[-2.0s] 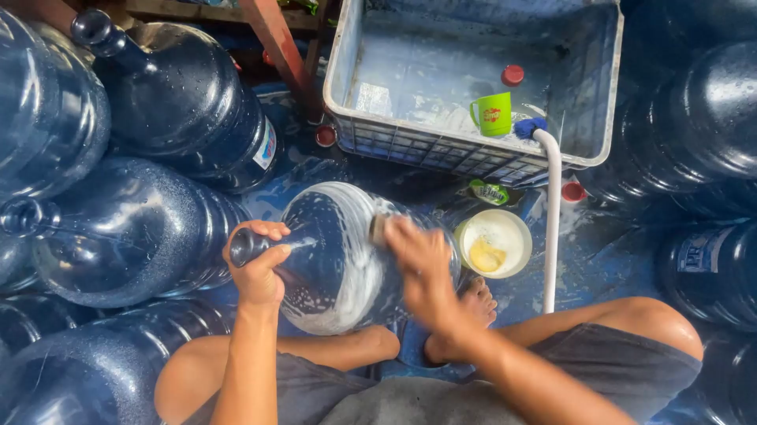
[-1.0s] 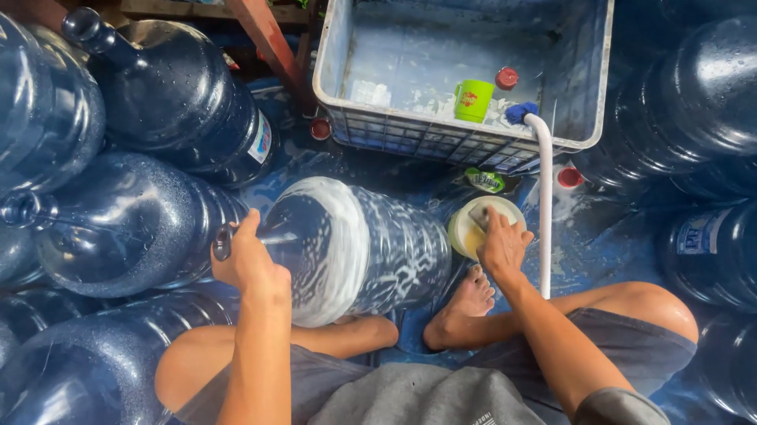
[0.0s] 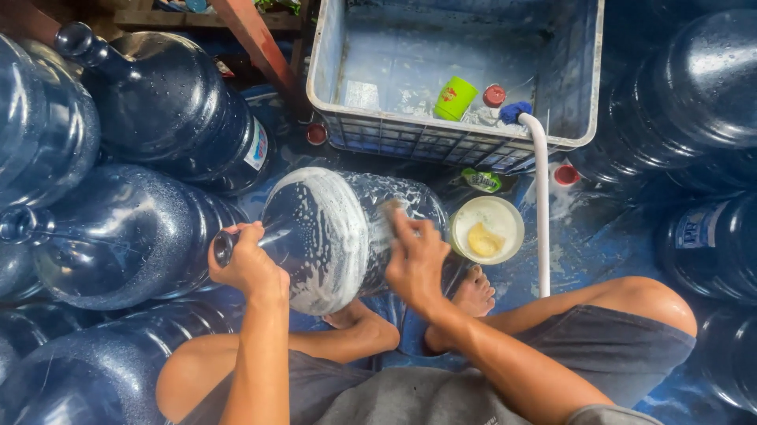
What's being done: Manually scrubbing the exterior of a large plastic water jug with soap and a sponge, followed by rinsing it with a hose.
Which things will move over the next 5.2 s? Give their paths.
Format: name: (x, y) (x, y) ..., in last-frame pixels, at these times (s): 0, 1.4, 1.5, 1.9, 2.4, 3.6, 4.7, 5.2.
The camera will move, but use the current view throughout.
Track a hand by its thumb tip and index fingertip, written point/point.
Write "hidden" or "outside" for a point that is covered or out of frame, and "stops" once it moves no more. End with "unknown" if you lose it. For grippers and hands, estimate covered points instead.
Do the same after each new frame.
large soapy blue water jug: (341, 241) (346, 258) (349, 263) (348, 266) (353, 259) (354, 256) (350, 250) (351, 258)
small brown scrubbing sponge: (392, 214) (389, 216) (401, 212) (400, 221) (393, 211) (400, 247) (398, 227) (399, 206)
left hand: (262, 228)/(238, 231) (281, 249)/(258, 237) (287, 253)/(263, 240) (285, 230)/(254, 228) (306, 253)/(277, 242) (291, 232)/(265, 231) (296, 248)/(269, 237) (298, 262)/(272, 247)
right hand: (396, 245)/(393, 211) (406, 239)/(387, 207) (414, 231)/(402, 200) (415, 239)/(402, 211) (402, 228)/(399, 207) (392, 272)/(401, 238) (403, 257)/(396, 223) (411, 223)/(401, 198)

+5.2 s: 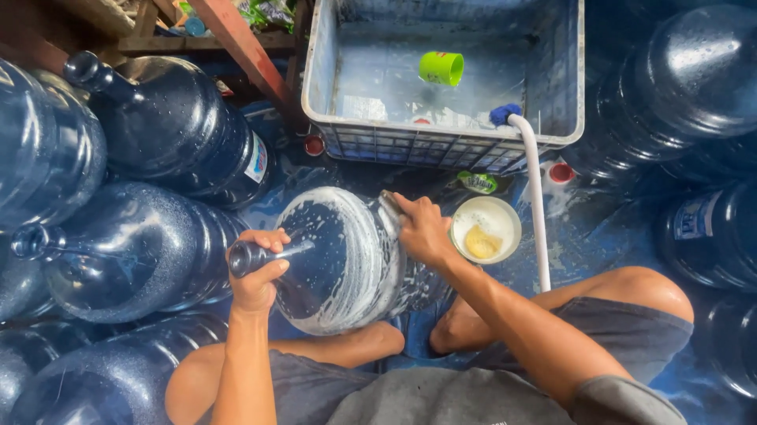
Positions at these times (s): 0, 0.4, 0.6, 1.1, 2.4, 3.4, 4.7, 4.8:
small brown scrubbing sponge: (390, 208) (380, 211) (375, 210) (376, 239) (381, 228) (410, 249) (388, 228) (384, 235)
left hand: (293, 265)/(268, 251) (300, 272)/(276, 257) (293, 267)/(269, 252) (269, 233)/(235, 222) (283, 256)/(254, 247) (281, 247)/(255, 240) (271, 233)/(229, 250) (277, 239)/(242, 240)
right hand: (403, 224)/(393, 200) (387, 229)/(384, 203) (385, 228)/(379, 201) (392, 264)/(374, 234) (398, 252)/(377, 223) (406, 272)/(409, 239) (403, 253)/(386, 227) (396, 260)/(379, 229)

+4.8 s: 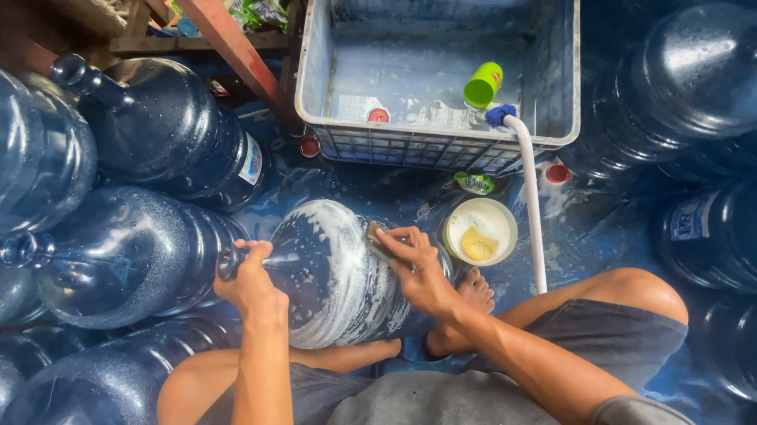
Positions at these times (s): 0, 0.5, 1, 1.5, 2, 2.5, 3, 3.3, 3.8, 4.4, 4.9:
large soapy blue water jug: (336, 273) (336, 261) (331, 260) (336, 265) (336, 258) (332, 254) (340, 262) (332, 260) (335, 254) (339, 262) (336, 263)
small brown scrubbing sponge: (378, 237) (371, 258) (363, 236) (372, 215) (375, 210) (393, 214) (384, 208) (396, 233) (372, 254) (371, 220) (388, 224)
left hand: (272, 244)/(237, 246) (261, 233)/(232, 236) (255, 232)/(230, 234) (272, 239)/(248, 233) (270, 231)/(246, 227) (258, 227)/(235, 230) (286, 240)/(263, 238) (258, 240)/(234, 242) (270, 263)/(237, 253) (280, 238)/(257, 240) (268, 239)/(245, 241)
right hand: (391, 262)/(373, 232) (387, 275)/(365, 260) (387, 253)/(359, 237) (392, 236)/(372, 216) (390, 233)/(376, 211) (391, 231)/(392, 213) (387, 215)/(383, 204) (399, 267)/(394, 236) (379, 285)/(372, 250) (377, 251)/(374, 214) (393, 255)/(391, 224)

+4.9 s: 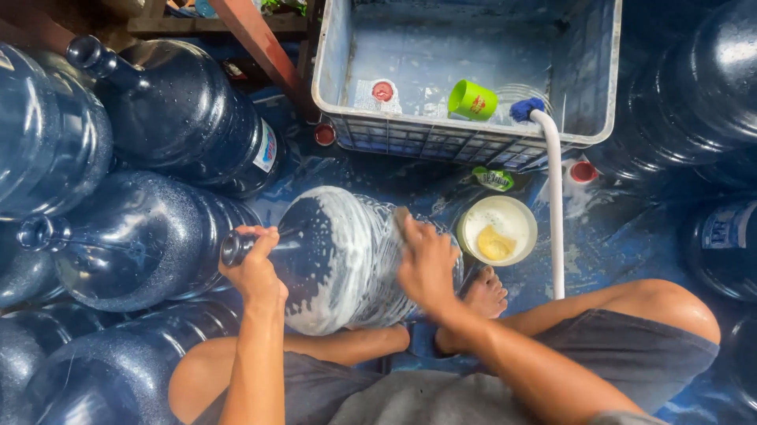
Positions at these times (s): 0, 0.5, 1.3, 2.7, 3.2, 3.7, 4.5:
large soapy blue water jug: (348, 260) (346, 256) (351, 256) (309, 222) (324, 214) stops
small brown scrubbing sponge: (403, 222) (385, 240) (443, 222) (478, 223) (381, 240) (380, 213) (347, 218)
left hand: (280, 232)/(256, 233) (277, 227)/(255, 229) (278, 227)/(242, 229) (249, 195)/(221, 184) (239, 201)/(217, 198) (234, 202)/(215, 191) (246, 193)/(223, 189)
right hand: (407, 254)/(406, 221) (379, 273)/(382, 234) (462, 249)/(446, 228) (487, 245)/(482, 225) (373, 271)/(382, 235) (374, 245)/(379, 209) (373, 240)/(349, 216)

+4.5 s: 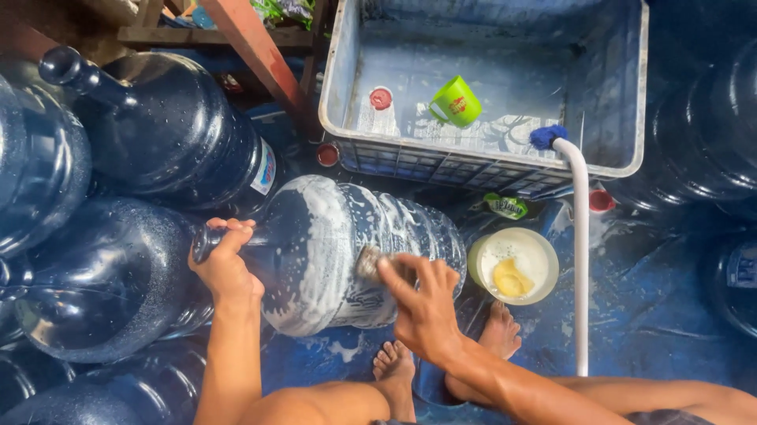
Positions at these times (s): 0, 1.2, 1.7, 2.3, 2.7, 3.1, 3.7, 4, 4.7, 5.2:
large soapy blue water jug: (338, 255) (343, 270) (350, 263) (348, 262) (345, 266) (346, 256) (346, 250) (345, 248) (345, 259) (347, 262)
small brown scrubbing sponge: (371, 264) (382, 256) (505, 260) (409, 289) (397, 216) (392, 253) (424, 257) (401, 309) (390, 273) (423, 244)
left hand: (253, 231)/(227, 227) (266, 245)/(240, 230) (265, 214)/(230, 218) (244, 232)/(220, 236) (255, 236)/(226, 237) (245, 224)/(219, 229) (238, 219)/(213, 225) (237, 212)/(211, 221) (251, 226)/(222, 231) (252, 233)/(223, 234)
right hand: (399, 289)/(374, 263) (403, 282)/(386, 253) (500, 282)/(501, 262) (393, 321)/(408, 285) (401, 243)/(402, 215) (410, 277)/(393, 254) (440, 280)/(423, 256) (421, 313)/(394, 313) (414, 290)/(382, 272) (445, 268)/(422, 241)

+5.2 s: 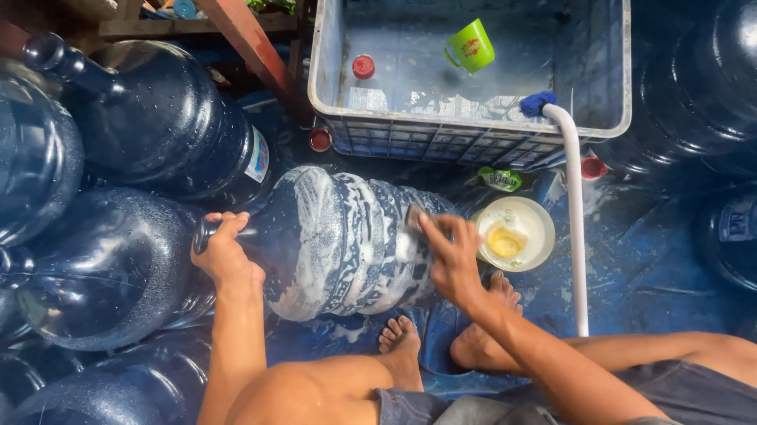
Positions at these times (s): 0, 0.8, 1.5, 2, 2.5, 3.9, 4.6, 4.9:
small brown scrubbing sponge: (416, 220) (416, 234) (407, 268) (375, 228) (377, 204) (409, 209) (413, 230) (407, 213)
left hand: (246, 219)/(218, 220) (241, 218)/(216, 223) (243, 217)/(218, 221) (257, 215)/(233, 219) (267, 225)/(240, 221) (260, 242)/(225, 229) (272, 242)/(239, 216) (248, 204)/(222, 206)
right hand: (440, 243)/(415, 216) (435, 266)/(415, 234) (431, 274)/(405, 266) (358, 250)/(373, 212) (374, 221)/(380, 192) (408, 236)/(410, 207) (435, 252)/(415, 221) (427, 242)/(404, 207)

